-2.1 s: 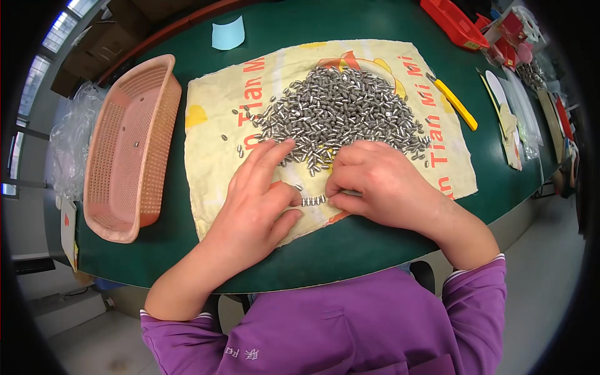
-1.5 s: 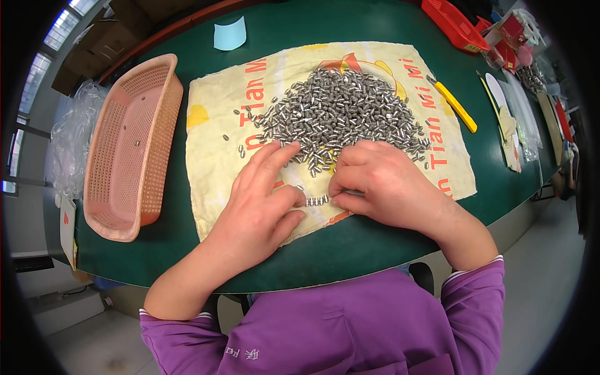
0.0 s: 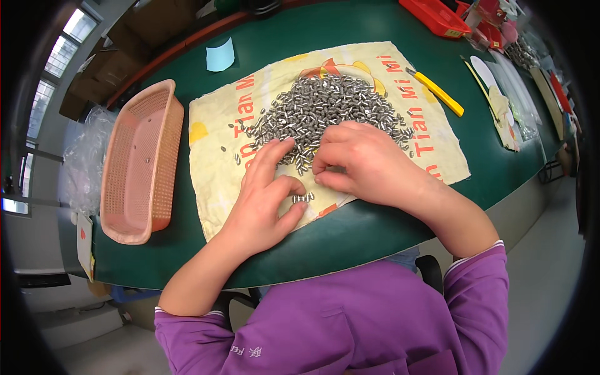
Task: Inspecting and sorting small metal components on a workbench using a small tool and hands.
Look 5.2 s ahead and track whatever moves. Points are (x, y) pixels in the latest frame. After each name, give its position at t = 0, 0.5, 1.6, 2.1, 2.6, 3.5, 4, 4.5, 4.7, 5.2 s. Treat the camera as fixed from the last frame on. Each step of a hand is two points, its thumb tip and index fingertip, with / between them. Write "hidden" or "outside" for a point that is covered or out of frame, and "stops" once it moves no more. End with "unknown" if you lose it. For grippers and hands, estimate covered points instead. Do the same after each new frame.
yellow utility knife: (438, 92) (428, 82) (289, 229) (283, 231) (281, 230) (284, 225) (280, 230) (304, 223) (445, 118) (458, 128)
small metal pellet: hidden (254, 230) (261, 227) (260, 226) (260, 226) (261, 226) (261, 226) (260, 225) (258, 221) (285, 199)
left hand: (301, 206)/(298, 191) (251, 232)/(247, 225) (257, 232)/(252, 231) (257, 232)/(252, 232) (259, 231)/(254, 233) (258, 232)/(255, 233) (258, 231)/(254, 234) (257, 231)/(251, 232) (256, 228)/(249, 230) (283, 206)/(275, 205)
right hand: (324, 177)/(324, 170) (411, 79)/(412, 63) (320, 255)/(292, 226) (321, 258)/(286, 231) (327, 260)/(286, 232) (317, 255)/(286, 229) (315, 256)/(284, 231) (334, 241)/(312, 209) (447, 143)/(450, 121) (407, 142)/(404, 121)

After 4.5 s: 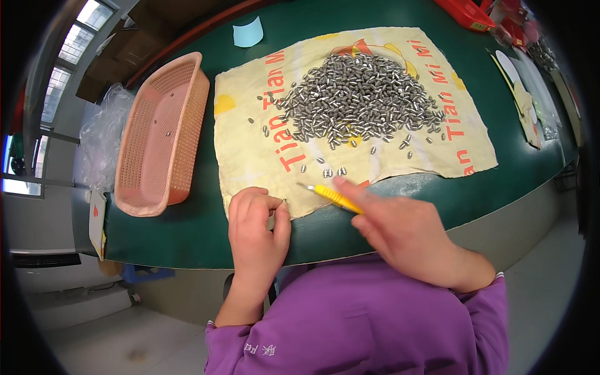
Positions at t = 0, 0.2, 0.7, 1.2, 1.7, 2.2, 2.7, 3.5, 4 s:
yellow utility knife: (336, 198) (477, 104) (491, 117) stops
small metal pellet: (285, 201) (284, 196) (314, 174) (320, 177) hidden hidden hidden hidden hidden
left hand: (281, 207)/(276, 207) (282, 203)/(274, 204) (311, 182)/(304, 180) (317, 186)/(312, 171) (319, 185)/(319, 173) (324, 188)/(319, 173) (323, 190)/(327, 173) (315, 194)/(309, 182) (312, 193)/(308, 181)
right hand: (364, 220)/(344, 183) (478, 129)/(480, 108) (440, 124)/(437, 103) (347, 186)/(345, 168) (350, 186)/(348, 169) (352, 185)/(353, 168) (348, 186)/(352, 172) (357, 186)/(360, 175) (355, 188)/(357, 178)

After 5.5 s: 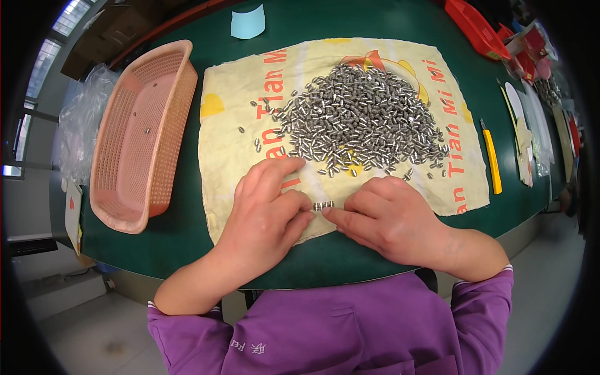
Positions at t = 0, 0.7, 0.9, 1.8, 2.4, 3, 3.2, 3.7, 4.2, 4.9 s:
yellow utility knife: (492, 157) (492, 157) (492, 157) (483, 151) (339, 240) (310, 235) (308, 234) (310, 228) (307, 230) (306, 235)
small metal pellet: hidden hidden hidden (269, 224) (279, 223) stops
left hand: (302, 216)/(304, 206) (317, 212)/(320, 195) (317, 206)/(318, 193) (267, 232)/(265, 221) (274, 230)/(268, 223) (277, 228)/(271, 229) stops
right hand: (355, 231)/(331, 212) (359, 176)/(358, 166) (357, 171)/(354, 162) (483, 167)/(490, 154) (351, 258)/(347, 231) (342, 259)/(315, 233) (342, 260)/(314, 234) (350, 260)/(316, 229) (347, 260)/(314, 231) (342, 258)/(314, 233)

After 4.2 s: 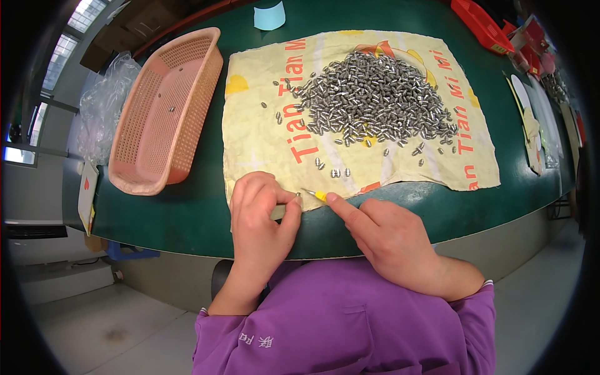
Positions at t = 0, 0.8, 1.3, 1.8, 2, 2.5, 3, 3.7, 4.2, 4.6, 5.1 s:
yellow utility knife: (323, 197) (322, 201) (322, 201) (322, 200) (321, 202) (476, 136) (507, 151) stops
small metal pellet: (298, 195) (297, 195) (298, 195) (298, 194) (297, 195) (302, 189) (325, 176) hidden hidden hidden hidden
left hand: (292, 200)/(286, 200) (291, 200)/(286, 202) (295, 200)/(288, 204) (294, 200)/(289, 204) (294, 200)/(289, 204) (296, 195)/(291, 195) (318, 183)/(313, 180) (318, 191)/(319, 184) (322, 192)/(322, 184) (326, 191)/(325, 183) (320, 189)/(318, 182)
right hand: (362, 235)/(330, 199) (357, 232)/(330, 201) (354, 229)/(330, 201) (354, 228)/(330, 200) (359, 233)/(329, 201) (479, 165)/(481, 123) (493, 156)/(495, 130) (366, 215)/(345, 180) (375, 217)/(358, 180) (374, 214)/(357, 178) (367, 214)/(348, 178)

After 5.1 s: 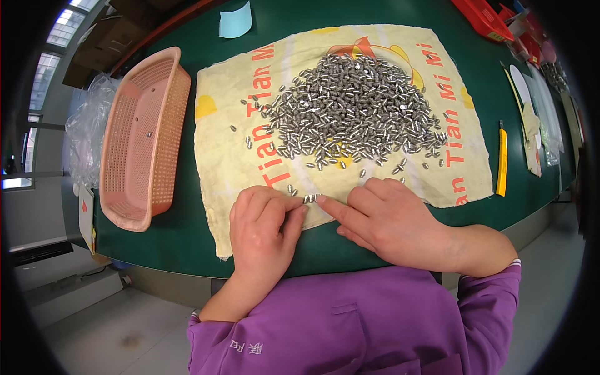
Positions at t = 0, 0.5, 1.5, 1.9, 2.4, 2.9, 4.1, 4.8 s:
row of small metal pellets: (311, 199) (306, 198) (315, 197) (312, 195) (314, 200) (314, 197) (142, 139) (142, 139)
left hand: (299, 209)/(295, 204) (296, 207)/(292, 203) (301, 206)/(297, 191) (302, 203)/(302, 162) (308, 205)/(295, 156) (309, 204)/(298, 160) (234, 173)/(227, 138) (295, 177)/(294, 128)
right hand: (347, 232)/(324, 200) (337, 236)/(313, 201) (343, 206)/(340, 192) (328, 203)/(328, 192) (328, 205)/(329, 196) (323, 209)/(327, 197) (352, 157)/(347, 150) (330, 166)/(323, 151)

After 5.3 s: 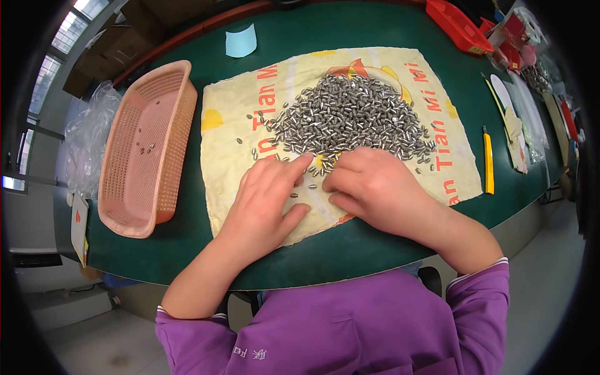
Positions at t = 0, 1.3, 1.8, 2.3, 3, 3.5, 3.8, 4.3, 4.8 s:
row of small metal pellets: (318, 173) (317, 184) (319, 192) (322, 195) (322, 203) (320, 208) stops
left hand: (299, 203)/(311, 156) (311, 199)/(309, 182) (310, 199)/(315, 189) (308, 204)/(311, 193) (310, 212)/(308, 200) (308, 218)/(307, 205) stops
right hand: (336, 199)/(333, 188) (338, 188)/(334, 179) (341, 192)/(339, 182) (337, 197)/(339, 188) (339, 208)/(340, 195) (338, 209)/(341, 200) (337, 213)/(340, 205) (336, 214)/(337, 202) (335, 211)/(334, 203)

